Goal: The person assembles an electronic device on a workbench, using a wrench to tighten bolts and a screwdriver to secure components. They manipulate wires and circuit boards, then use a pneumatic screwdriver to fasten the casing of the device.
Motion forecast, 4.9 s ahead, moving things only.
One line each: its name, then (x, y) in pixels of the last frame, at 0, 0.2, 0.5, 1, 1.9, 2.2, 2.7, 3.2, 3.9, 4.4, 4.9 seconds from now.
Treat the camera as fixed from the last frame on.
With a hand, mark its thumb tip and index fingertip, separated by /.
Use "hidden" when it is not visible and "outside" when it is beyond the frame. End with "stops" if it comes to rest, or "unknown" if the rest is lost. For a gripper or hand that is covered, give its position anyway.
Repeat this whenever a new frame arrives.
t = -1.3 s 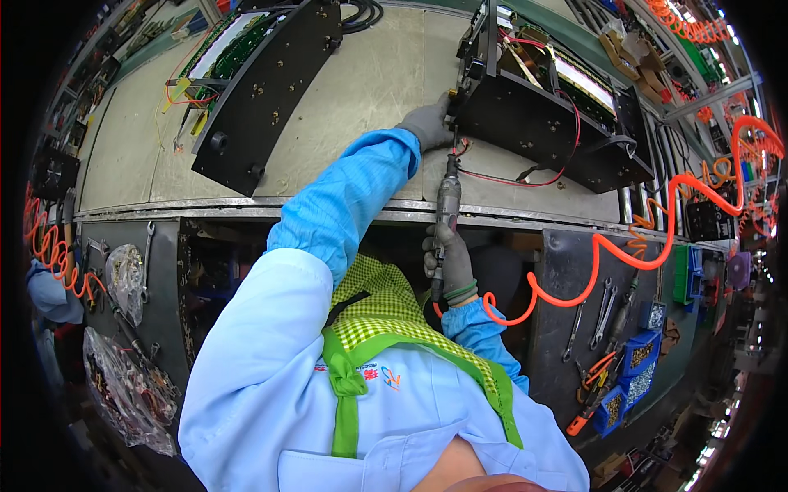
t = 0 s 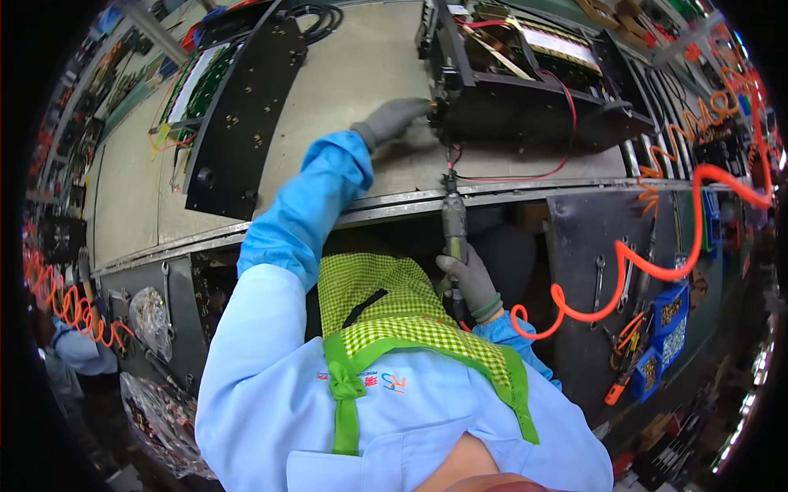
grey pneumatic screwdriver: (454, 228) (457, 223) (458, 230) (464, 217) (463, 218) (467, 215) (460, 208) (487, 238) (677, 283) hidden hidden
left hand: (431, 111)/(431, 101) (431, 91)/(432, 91) (433, 95)/(434, 101) (432, 102)/(431, 103) (436, 105)/(427, 102) (431, 99)/(425, 101) (430, 98)/(431, 105) (422, 91)/(426, 97) (319, 160)/(330, 146) (269, 201)/(289, 184) (157, 329)/(157, 319)
right hand: (443, 260)/(446, 255) (446, 256)/(454, 245) (446, 265)/(453, 257) (448, 255)/(452, 251) (450, 251)/(452, 248) (458, 244)/(451, 247) (451, 241)/(444, 249) (486, 278)/(480, 276) (631, 286)/(625, 276) (578, 238)/(574, 221) (443, 210)/(428, 198)

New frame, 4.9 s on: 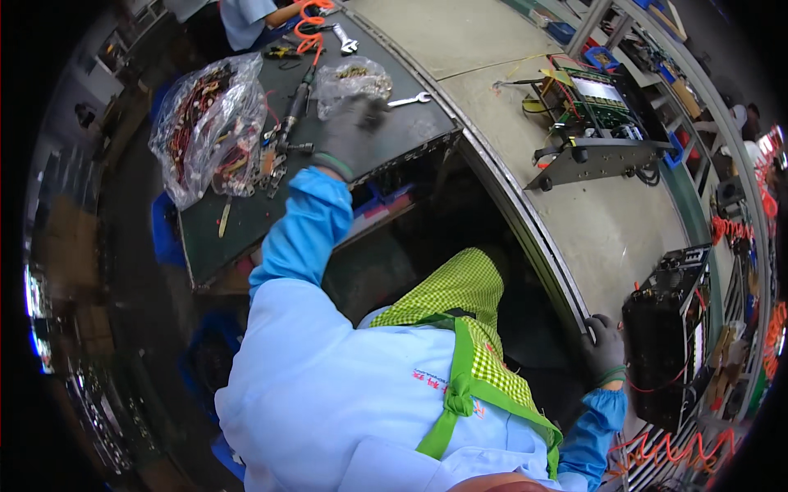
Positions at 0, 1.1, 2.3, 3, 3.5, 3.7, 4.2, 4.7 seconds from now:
black device chassis with red wire loop: (667, 332) (678, 322) (673, 310) (681, 312) (697, 288) stops
black device chassis with yellow wires and power cord: (597, 127) (609, 119) (529, 60) (539, 64) (546, 63) (544, 74) (542, 65) (467, 11)
left hand: (365, 103)/(376, 101) (585, 161)/(595, 125) (520, 64)/(521, 32) (530, 71)/(531, 44) (499, 69)/(506, 53) (483, 68)/(485, 61) (476, 35)/(483, 36) outside
right hand: (588, 337)/(590, 323) (661, 336)/(684, 332) (661, 346)/(682, 345) (665, 337)/(684, 336) (637, 111)/(643, 103) (598, 87)/(607, 97) (594, 106)/(594, 110) (502, 20)/(509, 29)

